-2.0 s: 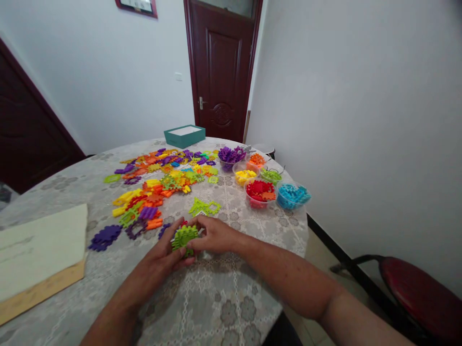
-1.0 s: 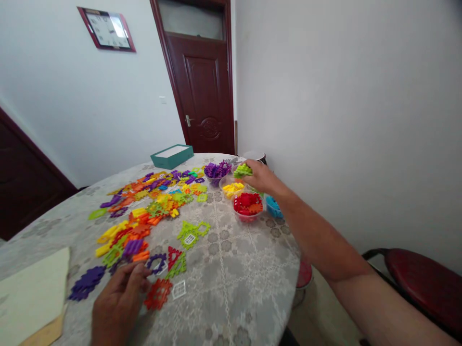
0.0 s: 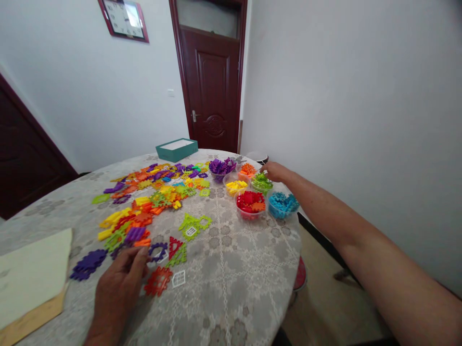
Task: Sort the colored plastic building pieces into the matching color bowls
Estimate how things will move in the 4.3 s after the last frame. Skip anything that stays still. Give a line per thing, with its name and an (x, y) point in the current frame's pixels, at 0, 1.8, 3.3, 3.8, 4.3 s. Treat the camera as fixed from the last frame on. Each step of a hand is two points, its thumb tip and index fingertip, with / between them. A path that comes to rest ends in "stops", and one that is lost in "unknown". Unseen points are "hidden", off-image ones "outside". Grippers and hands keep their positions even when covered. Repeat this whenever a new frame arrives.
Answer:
green star frame piece: (190, 228) (190, 228) (173, 244) (187, 232) (186, 233)
green ring piece: (204, 223) (204, 223) (175, 240) (159, 251) (167, 254)
left hand: (147, 250)/(147, 253) (142, 249)/(145, 250) (161, 256)/(162, 246) (149, 255)/(150, 256) (158, 256)/(158, 247)

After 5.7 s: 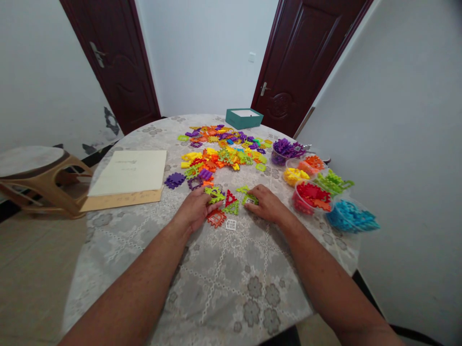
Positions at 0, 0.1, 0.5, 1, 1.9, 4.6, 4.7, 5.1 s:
green star frame piece: (248, 197) (248, 197) (233, 204) (228, 205) (223, 198) (328, 179) stops
green ring piece: (215, 195) (215, 195) (220, 199) (224, 203) (221, 200) hidden hidden hidden
left hand: (215, 199)/(215, 190) (216, 199)/(216, 187) (226, 198)/(225, 190) (230, 208)/(230, 192) (221, 191)/(222, 187) unknown
right hand: (247, 205)/(246, 195) (248, 205)/(248, 196) (238, 200)/(234, 194) (235, 198)/(232, 195) (241, 198)/(237, 188) (325, 167)/(323, 166) (327, 169)/(324, 166) (333, 169)/(329, 164)

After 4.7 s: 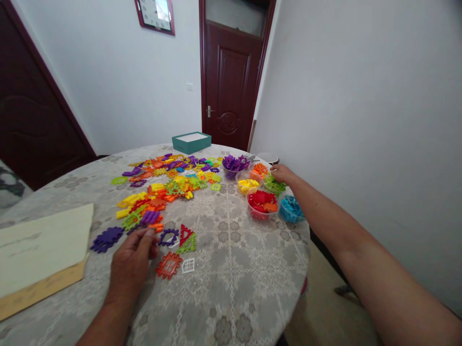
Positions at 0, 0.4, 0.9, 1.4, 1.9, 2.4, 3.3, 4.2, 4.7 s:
green star frame piece: (274, 184) (274, 182) (265, 189) hidden hidden hidden hidden hidden hidden
green triangle piece: (189, 244) (189, 244) (189, 244) (190, 244) (200, 238) (207, 240) (214, 195) (274, 183) hidden
orange toothed frame piece: (169, 265) (169, 265) (169, 265) (169, 265) (171, 266) (172, 266) (172, 247) stops
left hand: (153, 231)/(155, 235) (155, 231)/(156, 235) (144, 238)/(149, 232) (159, 246)/(166, 238) (182, 260)/(184, 247) (171, 256)/(179, 236) (176, 252)/(177, 232) stops
right hand: (270, 174)/(269, 172) (273, 173)/(271, 170) (214, 243)/(207, 237) (181, 253)/(180, 237) (194, 249)/(193, 238) (211, 247)/(205, 242) (218, 203)/(215, 201) (285, 181)/(283, 180) (259, 195)/(255, 195)

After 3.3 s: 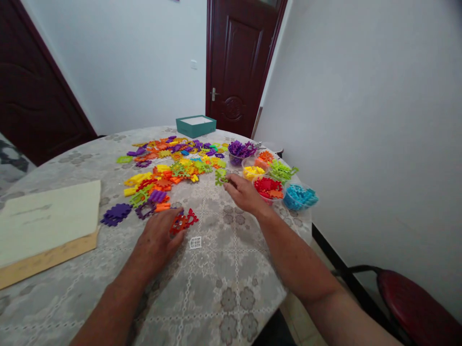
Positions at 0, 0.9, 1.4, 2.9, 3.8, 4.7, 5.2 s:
green triangle piece: (222, 178) (280, 171) hidden hidden hidden hidden hidden
red triangle piece: (191, 217) (191, 217) (191, 217) (199, 212) (189, 216) (132, 219) (129, 219)
orange toothed frame piece: (180, 224) (180, 226) (181, 224) (182, 217) (187, 224) (211, 242) (211, 242)
purple tube block: (157, 196) (157, 196) (157, 196) (157, 196) (157, 196) (157, 196) (176, 212)
orange tube block: (162, 207) (162, 207) (162, 207) (162, 207) (162, 207) (162, 207) (174, 223)
left hand: (183, 229)/(183, 211) (183, 232)/(180, 217) (183, 233)/(181, 214) (184, 225)/(173, 201) (184, 226)/(179, 211) (122, 220)/(123, 220) (120, 220)/(123, 220)
right hand: (225, 186)/(223, 184) (291, 170)/(289, 168) (266, 181)/(262, 180) (195, 212)/(195, 205) (191, 215)/(192, 214) unknown

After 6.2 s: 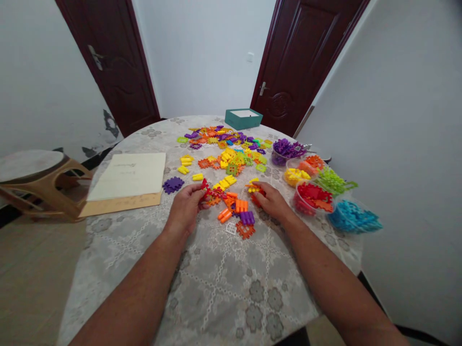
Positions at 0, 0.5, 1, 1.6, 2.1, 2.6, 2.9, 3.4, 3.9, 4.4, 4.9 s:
red triangle piece: (204, 189) (203, 190) (204, 189) (220, 199) hidden hidden hidden hidden hidden hidden hidden
solid orange toothed square: hidden (258, 199) (255, 202) (238, 196) (223, 198) (223, 197) (219, 202) (200, 192) (195, 193) (202, 194) (216, 197)
red frame piece: (217, 193) (217, 193) (217, 193) (217, 193) (217, 193) (217, 193) (217, 193) (217, 193) (216, 195) (228, 188) (224, 202)
left hand: (207, 192)/(205, 185) (207, 192)/(205, 188) (209, 191)/(206, 188) (222, 199)/(222, 192) (221, 194)/(224, 193) (223, 195)/(222, 194) (224, 193)/(222, 196) (205, 188)/(202, 185) (195, 188)/(189, 184) (199, 188)/(200, 185) (222, 207)/(222, 189)
right hand: (256, 192)/(252, 183) (265, 187)/(257, 182) (257, 209)/(259, 201) (246, 199)/(240, 190) (233, 206)/(227, 197) (229, 210)/(223, 204) (225, 217)/(220, 213) (245, 196)/(238, 190) (219, 200)/(215, 189) (230, 192)/(227, 186) (225, 209)/(220, 200)

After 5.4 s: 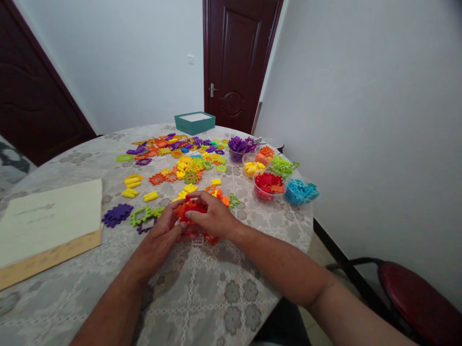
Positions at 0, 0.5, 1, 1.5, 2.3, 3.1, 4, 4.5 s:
purple tube block: (213, 225) (213, 225) (213, 225) (213, 225) (213, 225) (200, 219) (257, 141) hidden
solid orange toothed square: (189, 211) (269, 177) (268, 181) hidden hidden hidden hidden hidden
red frame piece: (191, 209) (270, 176) (267, 180) hidden hidden hidden hidden hidden
left hand: (193, 222)/(187, 202) (189, 218)/(183, 203) (189, 217)/(186, 207) (184, 213)/(183, 210) (171, 214)/(172, 210) (196, 224)/(197, 219) (185, 217)/(188, 217) (185, 218)/(188, 219)
right hand: (188, 214)/(186, 196) (270, 176)/(267, 161) (274, 182)/(269, 173) (271, 187)/(265, 183) (220, 223)/(214, 219) (199, 227)/(200, 222) (257, 144)/(260, 143) (254, 145)/(257, 144)

